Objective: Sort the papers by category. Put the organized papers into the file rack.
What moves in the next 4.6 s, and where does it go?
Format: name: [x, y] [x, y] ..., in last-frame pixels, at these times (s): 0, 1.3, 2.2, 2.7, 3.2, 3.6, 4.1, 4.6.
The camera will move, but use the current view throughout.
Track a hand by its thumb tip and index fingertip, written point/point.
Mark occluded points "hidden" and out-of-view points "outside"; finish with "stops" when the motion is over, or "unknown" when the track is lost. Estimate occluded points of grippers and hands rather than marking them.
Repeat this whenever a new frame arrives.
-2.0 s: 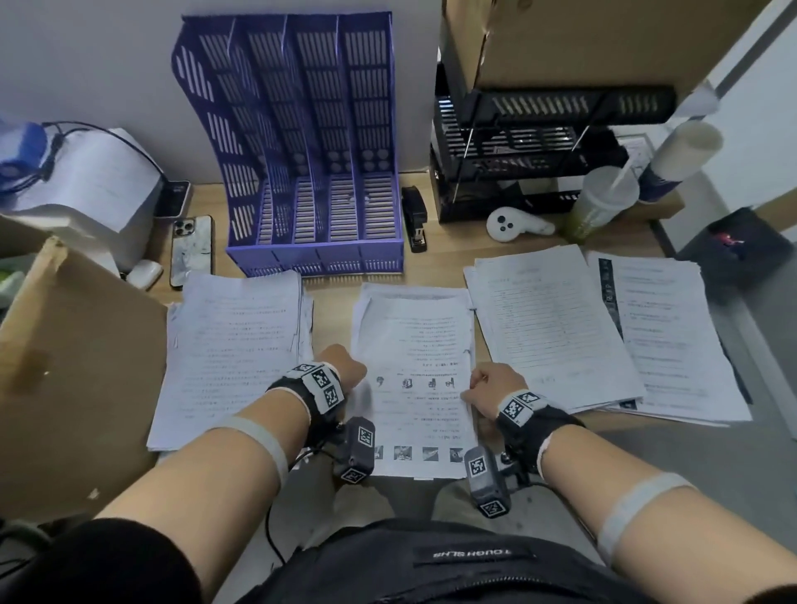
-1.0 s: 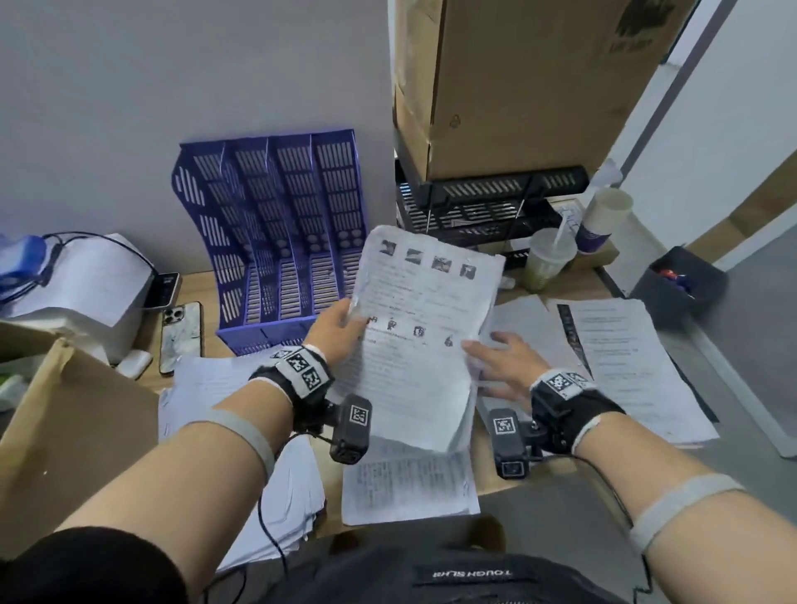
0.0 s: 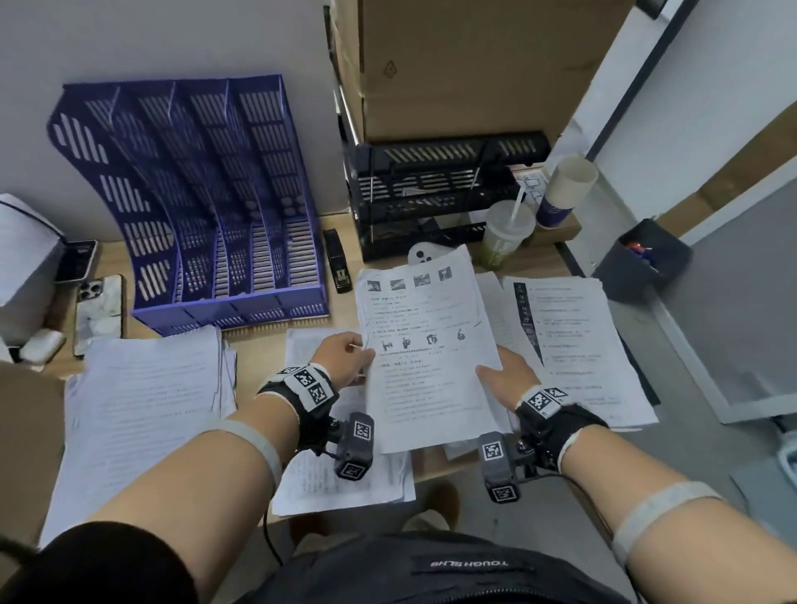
paper stack with small pictures: [426, 349] [317, 369] [321, 313] [318, 290] [254, 112] [248, 115] [229, 132] [238, 131]
left hand: [371, 354]/[369, 357] [304, 373]/[301, 366] [307, 312]/[293, 283] [302, 328]/[298, 318] [244, 262]/[234, 198] [282, 276]/[260, 194] [295, 247]/[257, 207] [370, 311]/[370, 319]
right hand: [482, 367]/[472, 350] [392, 370]/[373, 346] [385, 331]/[386, 313] [377, 282]/[373, 272] [177, 218]/[232, 217] [279, 168]/[284, 168] [263, 161]/[269, 173] [407, 286]/[397, 286]

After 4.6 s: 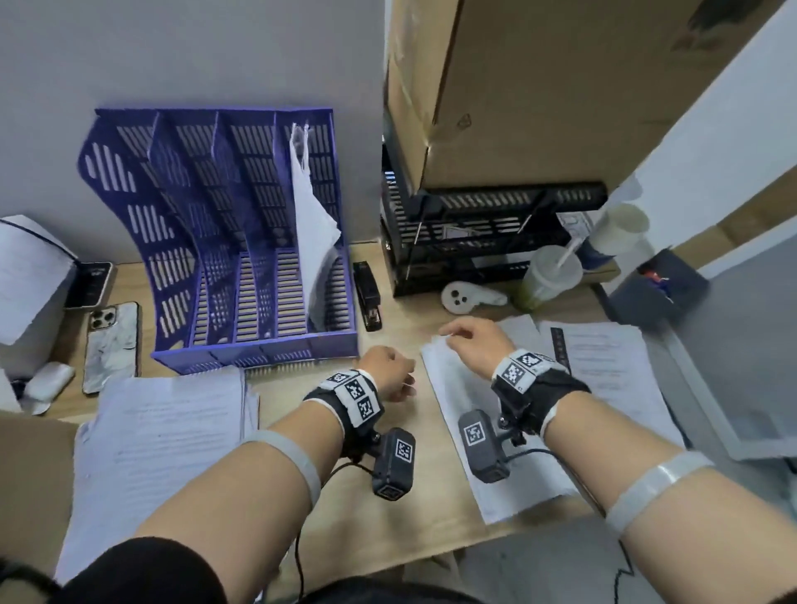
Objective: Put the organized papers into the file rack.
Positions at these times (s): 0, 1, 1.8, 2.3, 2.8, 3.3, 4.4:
paper stack with printed table: [498, 417] [449, 343] [303, 313] [212, 185] [267, 195] [248, 192] [280, 252]
paper stack with black stripe: [613, 371] [613, 371] [613, 371] [613, 371] [613, 371] [613, 371] [582, 411]
left hand: [408, 362]/[410, 373] [425, 379]/[414, 351] [242, 339]/[250, 348] [195, 324]/[196, 264] [274, 346]/[245, 253] [281, 292]/[277, 282] [558, 409]/[535, 393]
right hand: [451, 340]/[439, 337] [496, 362]/[489, 343] [355, 341]/[361, 318] [132, 264]/[185, 254] [218, 254]/[272, 257] [250, 227]/[264, 244] [621, 444]/[631, 432]

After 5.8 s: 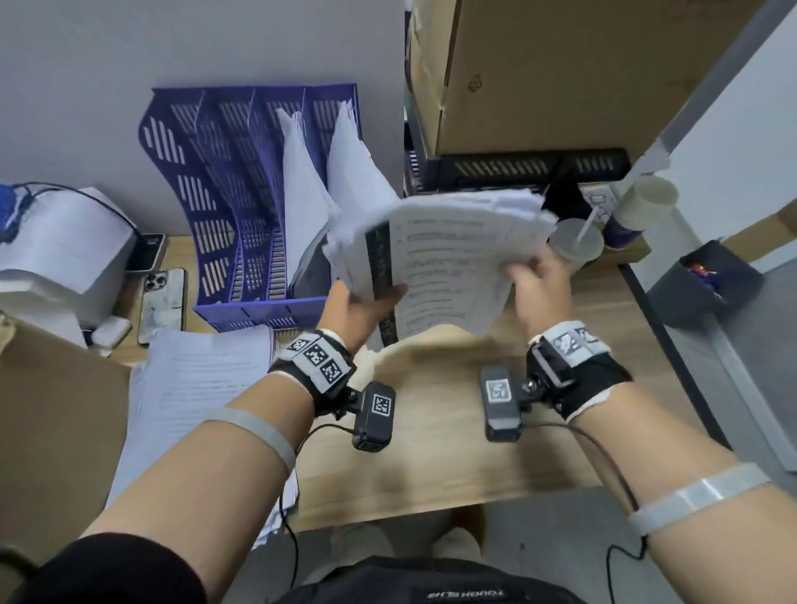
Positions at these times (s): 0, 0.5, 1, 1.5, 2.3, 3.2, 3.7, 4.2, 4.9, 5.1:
paper stack with black stripe: [438, 264] [426, 310] [216, 285] outside [75, 143] [71, 118] [151, 139] [99, 117] [140, 195] [140, 195]
thick stack of text pages: [199, 399] [199, 399] [199, 399] [199, 399] [199, 399] [199, 399] [199, 399] [199, 399] [174, 407] [184, 419]
left hand: [405, 288]/[396, 270] [387, 321]/[388, 320] [228, 307]/[226, 296] [183, 258]/[175, 207] [245, 277]/[209, 202] [224, 248]/[237, 244] [218, 257]/[237, 250] [255, 244]/[254, 230] [181, 358]/[166, 338] [179, 426]/[147, 413]
right hand: [503, 272]/[500, 248] [463, 312]/[462, 299] [308, 239]/[320, 221] [84, 177]/[127, 160] [211, 153]/[175, 139] [147, 106]/[169, 143] [238, 230]/[262, 222] [155, 85]/[169, 127] [257, 336]/[252, 339] [269, 398]/[280, 397]

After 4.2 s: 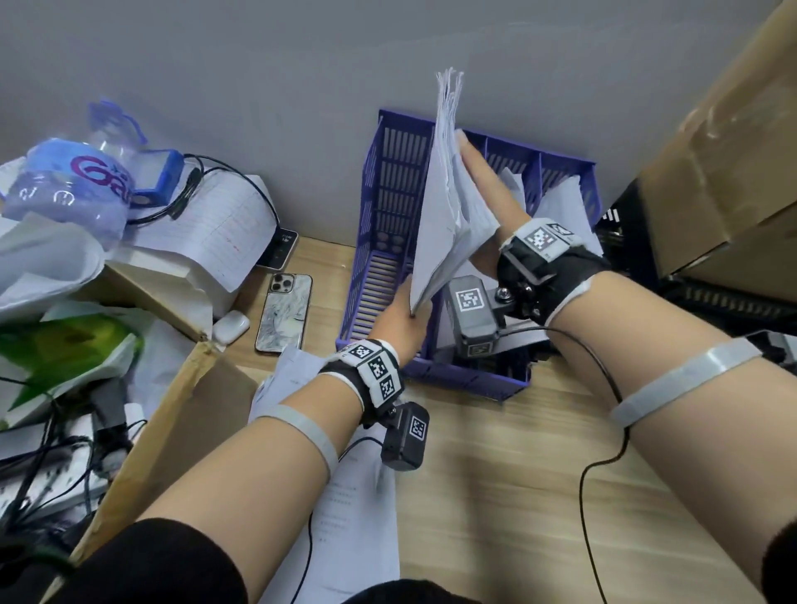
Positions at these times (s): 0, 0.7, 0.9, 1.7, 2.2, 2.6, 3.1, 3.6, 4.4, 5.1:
paper stack with black stripe: [446, 199] [458, 298] stops
thick stack of text pages: [349, 498] [344, 464] [331, 460] [335, 457] [380, 352] [423, 368] [433, 367] [331, 260] [419, 200] [392, 182]
left hand: [434, 303]/[429, 283] [321, 399]/[308, 371] [297, 469]/[262, 440] [303, 473]/[250, 453] [318, 372]/[307, 352] [374, 386]/[371, 354] [391, 386]/[389, 371] [264, 276]/[276, 294] [367, 371]/[362, 268] [392, 299]/[376, 277]
right hand: [443, 140]/[419, 175] [408, 403]/[410, 410] [393, 466]/[400, 465] [372, 469]/[381, 457] [432, 385]/[430, 372] [467, 399]/[479, 362] [470, 397]/[471, 374] [410, 282]/[456, 252] [460, 213]/[458, 149] [406, 189]/[391, 189]

